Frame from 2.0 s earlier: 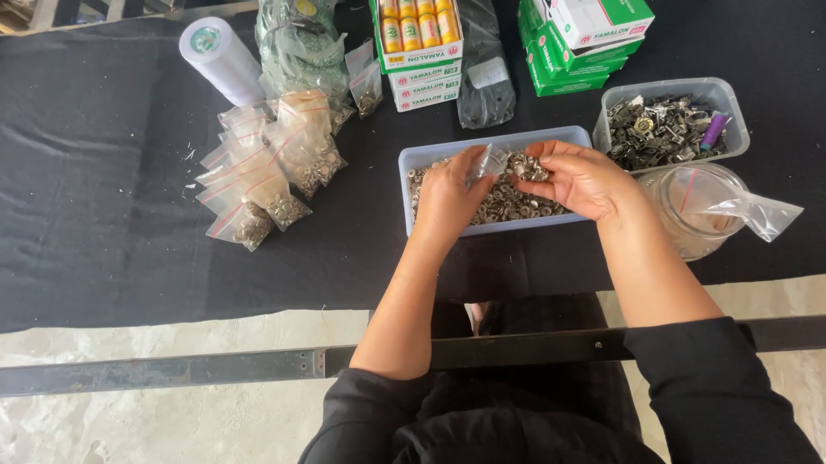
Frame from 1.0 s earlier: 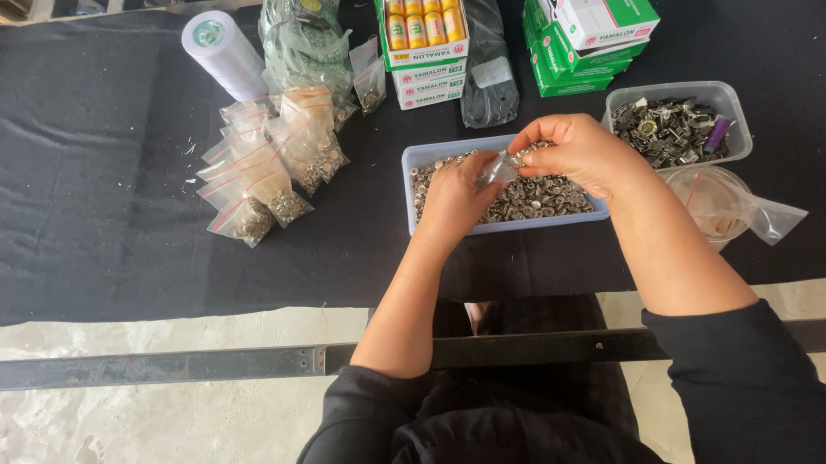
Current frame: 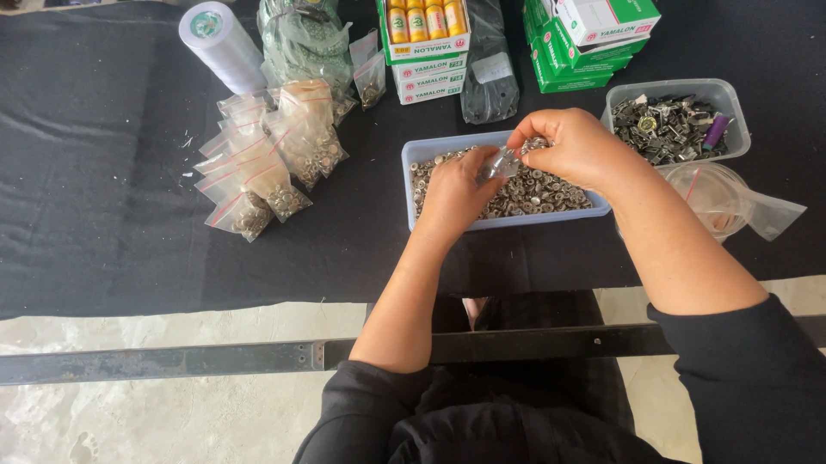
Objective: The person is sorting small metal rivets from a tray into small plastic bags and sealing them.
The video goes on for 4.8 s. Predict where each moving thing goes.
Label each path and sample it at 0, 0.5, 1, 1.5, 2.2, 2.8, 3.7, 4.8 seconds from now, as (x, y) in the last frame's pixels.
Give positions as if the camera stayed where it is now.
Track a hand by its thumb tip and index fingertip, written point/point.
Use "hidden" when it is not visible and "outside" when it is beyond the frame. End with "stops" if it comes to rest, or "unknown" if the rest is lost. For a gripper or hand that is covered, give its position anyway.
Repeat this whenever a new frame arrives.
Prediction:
small clear zip bag: (499, 164) (499, 164) (497, 164) (499, 164) (496, 164) (475, 174) (509, 169) (513, 161)
left hand: (501, 183)/(496, 150) (502, 183)/(497, 150) (501, 183)/(495, 151) (500, 183)/(496, 151) (502, 179)/(494, 147) (462, 157)/(468, 119) (508, 172)/(517, 169) (512, 187)/(514, 160)
right hand: (529, 162)/(511, 147) (527, 162)/(509, 147) (523, 163)/(502, 145) (523, 154)/(492, 137) (548, 164)/(504, 114) (501, 163)/(499, 142) (516, 157)/(523, 162) (504, 186)/(508, 172)

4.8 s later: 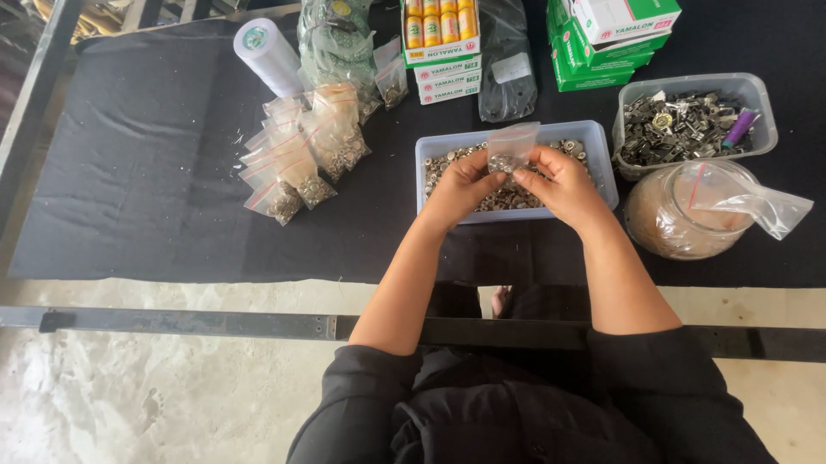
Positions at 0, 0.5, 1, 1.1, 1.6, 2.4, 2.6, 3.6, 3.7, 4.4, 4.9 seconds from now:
small clear zip bag: (511, 150) (510, 177) (373, 160) (356, 165) (345, 163) stops
small clear zip bag: (754, 201) (754, 201) (754, 201) (754, 201) (754, 201) (754, 201) (702, 197) (534, 182) (521, 179) (520, 222) (498, 275)
left hand: (513, 175)/(517, 150) (490, 182)/(501, 175) (364, 164)/(369, 157) (342, 164)/(344, 157) (339, 164)/(334, 147) (462, 133)/(427, 95) (476, 144)/(441, 106) (510, 172)/(524, 147) (508, 175)/(517, 166) (525, 243)/(519, 220) (519, 310)/(525, 258)
right hand: (508, 175)/(513, 163) (501, 193)/(501, 174) (530, 162)/(528, 155) (531, 162)/(527, 155) (535, 161)/(529, 155) (538, 164)/(538, 158) (698, 167)/(708, 147) (544, 165)/(545, 160) (540, 177)/(541, 162) (525, 244)/(510, 225) (550, 287)/(491, 282)

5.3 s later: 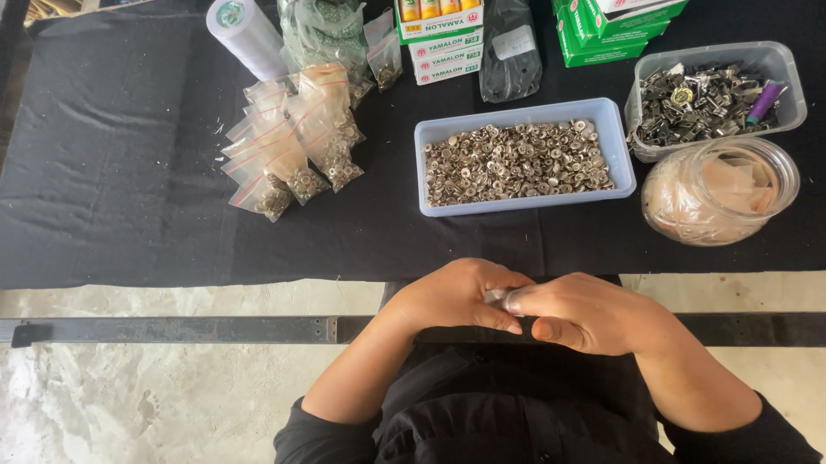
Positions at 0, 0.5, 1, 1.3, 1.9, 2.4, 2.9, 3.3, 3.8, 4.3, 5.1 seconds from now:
small clear zip bag: (501, 299) (477, 274) (439, 133) (466, 128) (473, 137) (463, 134) (462, 138) (470, 142) (487, 156) (494, 155) (489, 150)
handful of metal rivets: hidden hidden hidden hidden (529, 157) (545, 157) (563, 157) (536, 168) (550, 150) (549, 141) (525, 130)
left hand: (525, 344)/(535, 291) (491, 311)/(500, 264) (471, 149)/(449, 103) (500, 144)/(476, 106) (505, 155)/(482, 115) (495, 144)/(470, 110) (497, 149)/(473, 114) (501, 157)/(478, 120) (510, 175)/(495, 138) (512, 180)/(499, 140) (512, 171)/(494, 135)
right hand: (530, 334)/(525, 330) (507, 276)/(483, 259) (484, 193)/(479, 178) (527, 176)/(528, 169) (532, 161)/(522, 160) (497, 185)/(498, 173) (568, 158)/(555, 159) (538, 186)/(529, 166) (550, 147)/(538, 134) (552, 135)/(539, 123) (522, 142)/(512, 120)

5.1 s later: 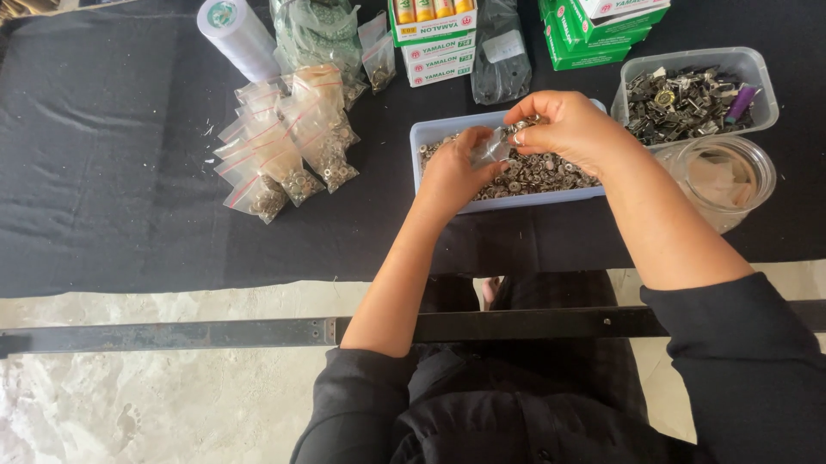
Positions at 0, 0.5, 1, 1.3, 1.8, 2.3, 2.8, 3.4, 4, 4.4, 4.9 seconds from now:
handful of metal rivets: hidden hidden hidden hidden hidden hidden (526, 152) (538, 135) (516, 132) stops
right hand: (519, 142)/(508, 120) (522, 143)/(503, 131) (522, 146)/(498, 128) (517, 141)/(495, 120) (504, 109)/(487, 92) (524, 188)/(517, 147) (529, 164)/(516, 159) (543, 145)/(530, 121) (514, 143)/(504, 127) stops

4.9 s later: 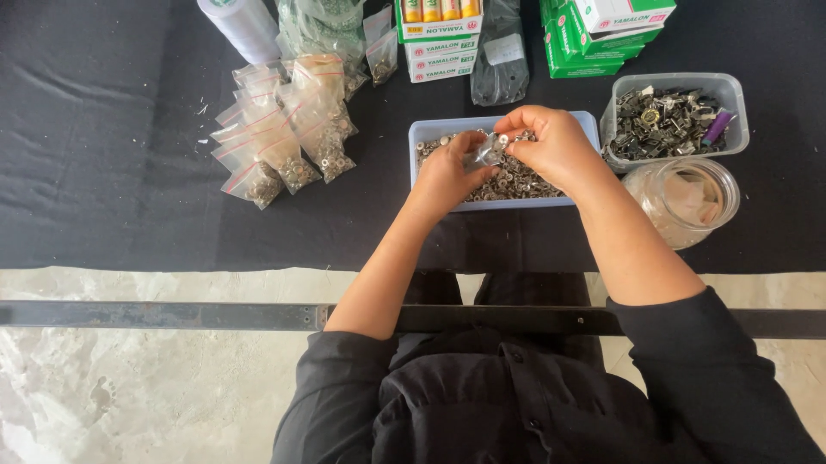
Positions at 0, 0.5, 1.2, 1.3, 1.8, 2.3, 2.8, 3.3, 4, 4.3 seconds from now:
small clear zip bag: (485, 153) (485, 154) (484, 155) (482, 156) (470, 140) (489, 167) (505, 169) (513, 165) (333, 158) (308, 181)
left hand: (496, 175)/(484, 141) (496, 175)/(485, 141) (496, 174)/(484, 140) (494, 173)/(484, 141) (483, 148)/(477, 129) (474, 134)/(491, 114) (533, 193)/(533, 173) (517, 168)/(514, 188) (334, 168)/(340, 164) (304, 171)/(307, 163)
right hand: (514, 152)/(498, 130) (511, 148)/(493, 130) (519, 121)/(481, 99) (536, 122)/(480, 98) (599, 119)/(530, 86) (510, 150)/(512, 145) (513, 159)/(521, 159) (528, 159)/(535, 166) (548, 181)/(547, 174) (549, 183)/(547, 179)

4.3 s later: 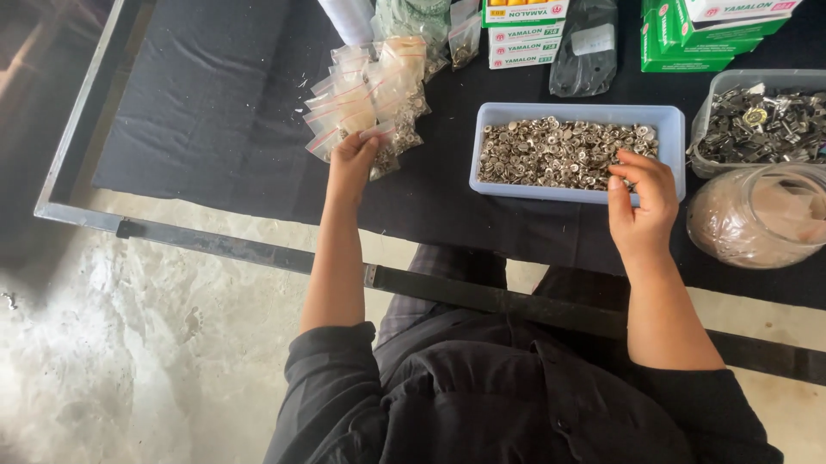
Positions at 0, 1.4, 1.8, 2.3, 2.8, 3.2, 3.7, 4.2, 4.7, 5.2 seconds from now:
small clear zip bag: hidden hidden hidden hidden hidden (611, 166) (565, 208) (573, 232) (559, 232) (568, 250)
left hand: (377, 140)/(381, 133) (538, 168)/(525, 111) (542, 167)/(532, 116) (542, 166)/(533, 117) (542, 167)/(531, 117) (574, 170)/(619, 173) (571, 185)/(578, 182) (589, 211)/(605, 213) (567, 229)/(564, 222) (575, 257)/(576, 236)
right hand: (614, 173)/(613, 169) (729, 166)/(731, 165) (764, 201)/(783, 192) (758, 155)/(769, 208) (780, 170)/(774, 190) (630, 194)/(638, 198) (577, 239)/(582, 225) (603, 217)/(601, 215) (589, 239)/(588, 225) (571, 267)/(572, 249)

